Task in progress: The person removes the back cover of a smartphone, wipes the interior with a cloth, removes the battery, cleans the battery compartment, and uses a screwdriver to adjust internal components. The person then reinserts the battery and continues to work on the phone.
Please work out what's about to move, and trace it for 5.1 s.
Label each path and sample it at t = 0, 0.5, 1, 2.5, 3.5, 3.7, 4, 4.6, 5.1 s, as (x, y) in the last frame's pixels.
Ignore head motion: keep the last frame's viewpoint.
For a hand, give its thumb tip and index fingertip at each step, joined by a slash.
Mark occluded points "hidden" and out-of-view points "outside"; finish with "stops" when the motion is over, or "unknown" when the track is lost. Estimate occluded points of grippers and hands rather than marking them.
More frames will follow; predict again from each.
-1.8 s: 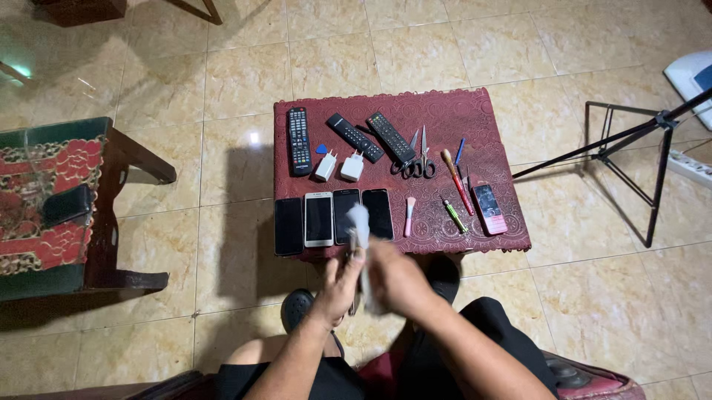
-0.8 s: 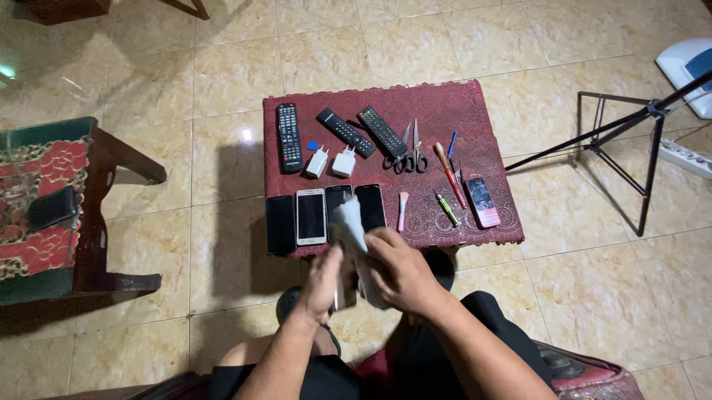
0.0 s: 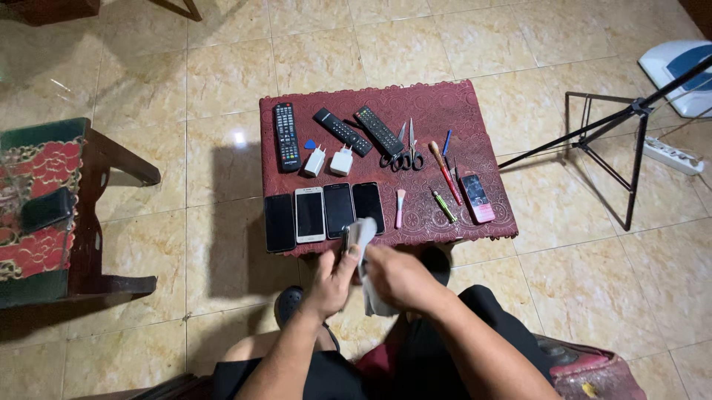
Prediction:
gold Samsung smartphone: (348, 253) (332, 255) (312, 263) (351, 245) (359, 238) stops
phone back cover: (342, 274) (333, 255) (312, 263) hidden hidden hidden hidden hidden hidden
white cloth: (367, 261) (525, 309) outside (531, 311) stops
left hand: (355, 250)/(353, 259) (322, 233)/(351, 237) (282, 237)/(330, 236) (360, 249)/(350, 227) (356, 251)/(347, 226) (354, 244)/(349, 226) (352, 245)/(357, 236) (355, 246)/(357, 241) (357, 248)/(354, 236)
right hand: (371, 269)/(367, 256) (539, 317)/(540, 297) (621, 393)/(624, 373) (367, 236)/(352, 223) (375, 245)/(350, 215) (370, 246)/(353, 211) (369, 243)/(351, 218) (369, 243)/(349, 225) (371, 241)/(347, 219)

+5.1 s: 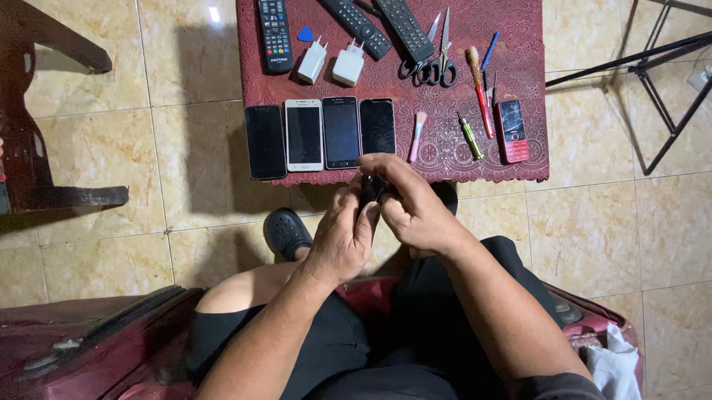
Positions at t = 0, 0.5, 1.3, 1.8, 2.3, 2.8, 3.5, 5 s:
gold Samsung smartphone: (372, 191) (369, 187) (358, 185) (344, 193) (317, 185) (310, 182) (339, 188) (345, 224)
phone back cover: hidden hidden hidden hidden hidden (310, 182) hidden (345, 221)
left hand: (373, 204)/(368, 183) (371, 203)/(350, 167) (352, 192)/(352, 166) (339, 189)/(345, 165) (327, 183)/(315, 154) (299, 162)/(319, 143) (350, 180)/(348, 174) (328, 187)/(350, 179)
right hand: (392, 199)/(365, 167) (387, 198)/(369, 150) (365, 211)/(359, 155) (357, 220)/(345, 165) (350, 233)/(328, 184) (349, 217)/(344, 180) (358, 234)/(348, 195) (379, 235)/(356, 202)

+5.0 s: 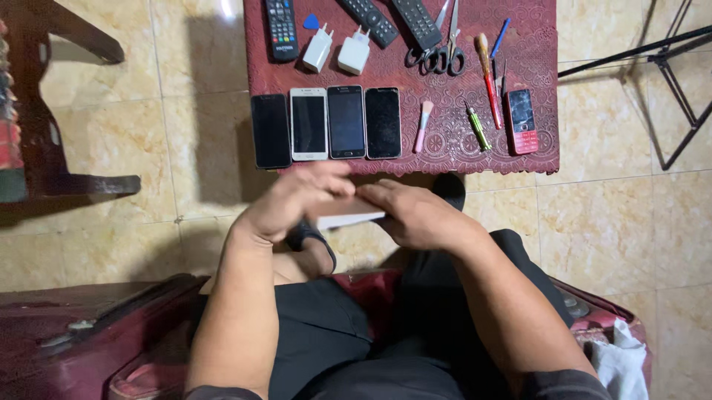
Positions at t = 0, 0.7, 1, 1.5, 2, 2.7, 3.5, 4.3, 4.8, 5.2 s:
gold Samsung smartphone: (347, 212) (339, 190) (366, 187) (368, 190) (367, 185) (351, 191) (327, 169) (317, 167) (327, 182) (325, 171)
phone back cover: (347, 210) hidden hidden hidden hidden (357, 192) hidden hidden (342, 174) (339, 166)
left hand: (328, 176)/(352, 168) (354, 182)/(354, 167) (383, 207)/(383, 176) (386, 212)/(381, 182) (383, 201)/(379, 180) (341, 173)/(352, 164) (335, 167)/(337, 160) (331, 163)/(328, 159) (334, 164)/(344, 153) (328, 154)/(342, 145)
right hand: (381, 224)/(358, 190) (382, 189)/(361, 166) (383, 169)/(368, 136) (392, 173)/(366, 148) (395, 180)/(362, 145) (364, 192)/(355, 131) (342, 211)/(327, 162) (351, 221)/(334, 193) (366, 177)/(368, 148) (370, 168)/(370, 132)

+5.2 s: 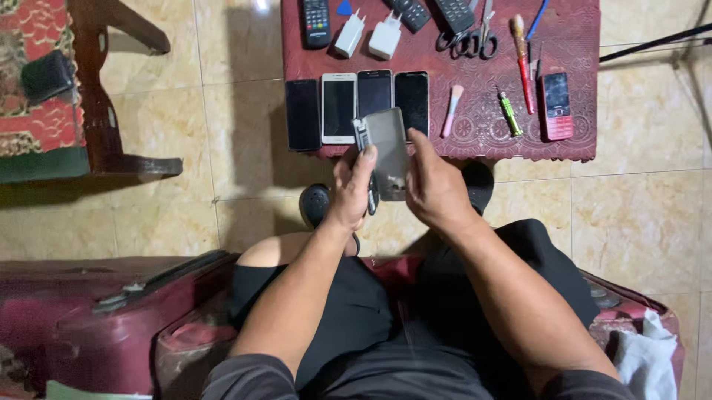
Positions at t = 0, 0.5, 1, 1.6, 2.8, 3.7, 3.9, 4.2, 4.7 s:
gold Samsung smartphone: (365, 167) (361, 159) (362, 150) (368, 157) (395, 197) (455, 234) (444, 220) (430, 179) (427, 206)
phone back cover: (387, 154) (407, 134) (493, 99) (479, 111) stops
white cloth: (645, 358) (645, 358) (645, 358) (645, 358) (584, 312) (479, 239) (495, 216) (421, 268) (452, 260)
Samsung phone battery: hidden hidden (362, 137) (370, 141) (399, 183) (464, 224) (451, 209) (435, 165) (434, 196)
left hand: (369, 150)/(382, 143) (364, 143)/(376, 140) (328, 122)/(384, 123) (331, 122)/(400, 131) (356, 158)/(430, 177) (455, 203)/(471, 239) (441, 187)/(465, 227) (415, 154)/(451, 186) (417, 174)/(455, 193)
right hand: (409, 165)/(411, 130) (431, 157)/(430, 145) (503, 107)/(501, 110) (492, 129)/(495, 121) (628, 326)/(634, 308) (513, 197)/(509, 183) (536, 209)/(535, 189) (427, 254)/(431, 234) (480, 243)/(483, 231)

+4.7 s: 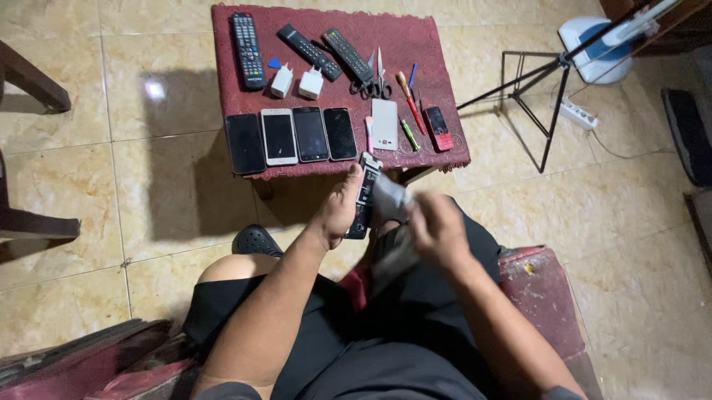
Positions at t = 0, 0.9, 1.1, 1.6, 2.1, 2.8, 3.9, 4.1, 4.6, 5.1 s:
gold Samsung smartphone: (363, 198) (395, 203) (390, 191) (370, 205) (385, 221) (372, 201) (352, 189) (359, 194) (378, 222) (374, 204)
white cloth: (392, 222) (411, 240) (394, 250) (410, 198) (390, 187) (393, 191) (375, 224) (389, 239) (384, 179) (389, 164)
Samsung phone battery: (366, 188) (408, 202) (401, 199) (374, 216) (382, 235) (371, 217) (356, 203) (360, 208) (376, 233) (371, 218)
left hand: (351, 171)/(380, 186) (358, 171)/(404, 192) (405, 203)/(401, 171) (357, 173)/(395, 190) (379, 191)/(406, 188) (348, 178)/(385, 181) (325, 169)/(367, 180) (328, 168)/(367, 179) (369, 184)/(400, 190) (367, 176)/(393, 192)
right hand: (407, 210)/(406, 198) (424, 193)/(412, 191) (415, 198)/(398, 194) (422, 210)/(420, 190) (405, 198)/(402, 180) (389, 213)/(381, 199) (373, 252)/(362, 232) (396, 216)/(391, 207) (399, 181)/(389, 164) (398, 191)/(396, 161)

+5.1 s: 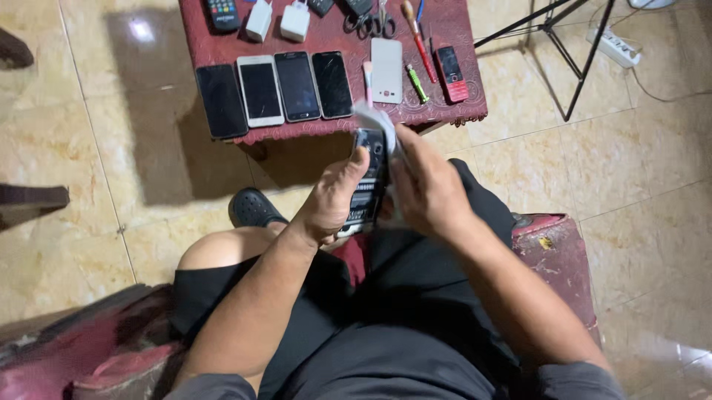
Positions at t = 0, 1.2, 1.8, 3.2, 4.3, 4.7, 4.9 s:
gold Samsung smartphone: (364, 183) (327, 160) (337, 168) (261, 109) (281, 125) (280, 129) (282, 134)
white cloth: (380, 139) (371, 250) (357, 237) hidden hidden hidden hidden
Samsung phone battery: (360, 201) (333, 174) hidden (268, 123) (285, 138) (285, 141) (287, 125)
left hand: (355, 150)/(390, 167) (307, 129)/(335, 141) (332, 145)/(348, 152) (226, 86)/(276, 90) (257, 98)/(290, 112) (255, 100)/(288, 115) (264, 108)/(291, 121)
right hand: (395, 165)/(394, 129) (373, 230)/(367, 213) (375, 252)/(364, 238) (312, 128)/(313, 122) (303, 149)/(287, 121) (307, 157)/(287, 126) (312, 139)/(299, 114)

